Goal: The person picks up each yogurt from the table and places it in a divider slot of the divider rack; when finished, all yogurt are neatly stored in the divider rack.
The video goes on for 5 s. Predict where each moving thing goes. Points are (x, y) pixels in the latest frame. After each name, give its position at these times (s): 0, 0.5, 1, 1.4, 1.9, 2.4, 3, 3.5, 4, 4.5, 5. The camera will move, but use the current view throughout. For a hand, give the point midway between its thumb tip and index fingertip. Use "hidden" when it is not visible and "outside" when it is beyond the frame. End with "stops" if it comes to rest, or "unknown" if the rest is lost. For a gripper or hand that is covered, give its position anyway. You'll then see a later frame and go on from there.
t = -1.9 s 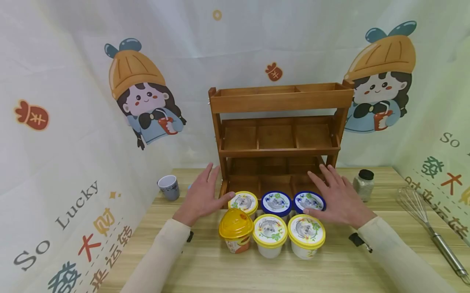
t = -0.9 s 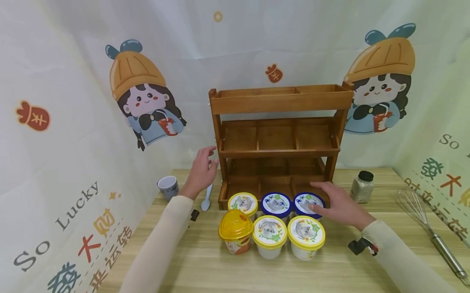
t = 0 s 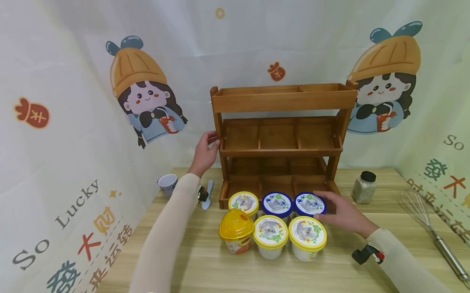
yogurt cup with blue lid: (310, 207) (310, 207) (311, 206) (317, 203) (318, 191) (315, 181) (316, 184) stops
right hand: (302, 200) (302, 200) (304, 198) (308, 196) (311, 182) (307, 174) (308, 178) (308, 181) (309, 180) (314, 180) (302, 192)

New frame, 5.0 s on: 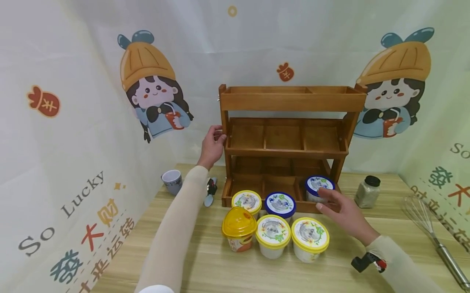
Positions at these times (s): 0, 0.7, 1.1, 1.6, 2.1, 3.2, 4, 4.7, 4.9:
yogurt cup with yellow-rimmed lid: (309, 239) (309, 239) (309, 239) (312, 235) (315, 216) (300, 184) (290, 173) (283, 177) (281, 180)
right hand: (307, 193) (302, 222) (302, 226) (304, 222) (307, 205) (295, 176) (285, 167) (277, 172) (275, 175)

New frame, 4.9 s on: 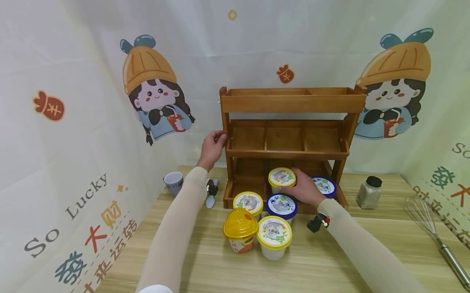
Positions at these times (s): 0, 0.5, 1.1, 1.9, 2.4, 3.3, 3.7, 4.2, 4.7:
yogurt cup with blue lid: (281, 208) (281, 208) (281, 208) (281, 208) (282, 208) (284, 209) (287, 207) (286, 199) (279, 191)
right hand: (276, 176) (276, 178) (280, 177) (282, 195) (280, 202) (280, 203) (282, 200) (281, 190) (275, 182)

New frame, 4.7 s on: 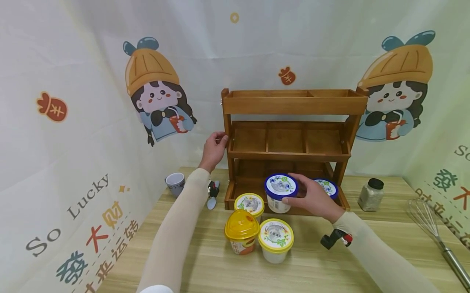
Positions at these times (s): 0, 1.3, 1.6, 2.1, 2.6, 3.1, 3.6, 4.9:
yogurt cup with blue lid: (281, 192) (253, 175) (249, 176) (246, 179) (243, 183) stops
right hand: (276, 184) (250, 169) (245, 170) (242, 175) (240, 180) (243, 176) (245, 173) (262, 195)

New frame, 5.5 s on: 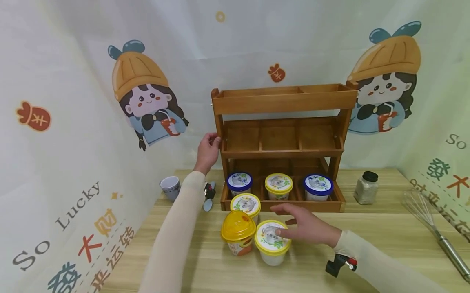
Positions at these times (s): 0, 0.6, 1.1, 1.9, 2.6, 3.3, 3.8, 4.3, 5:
yogurt cup with yellow-rimmed lid: (272, 243) (272, 242) (272, 242) (271, 245) (273, 240) (287, 208) (306, 168) (318, 144) (322, 129)
right hand: (266, 214) (268, 228) (267, 229) (266, 230) (268, 227) (281, 198) (300, 162) (312, 140) (316, 126)

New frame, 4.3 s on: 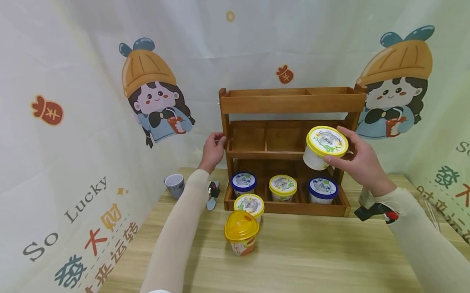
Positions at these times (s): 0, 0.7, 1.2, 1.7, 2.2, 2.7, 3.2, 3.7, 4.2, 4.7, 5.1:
yogurt cup with yellow-rimmed lid: (325, 146) (329, 132) (329, 133) (325, 137) stops
right hand: (319, 142) (323, 129) (321, 133) (318, 135) (322, 136) (331, 139) (312, 158) (282, 173) (260, 186) (254, 192) (250, 198)

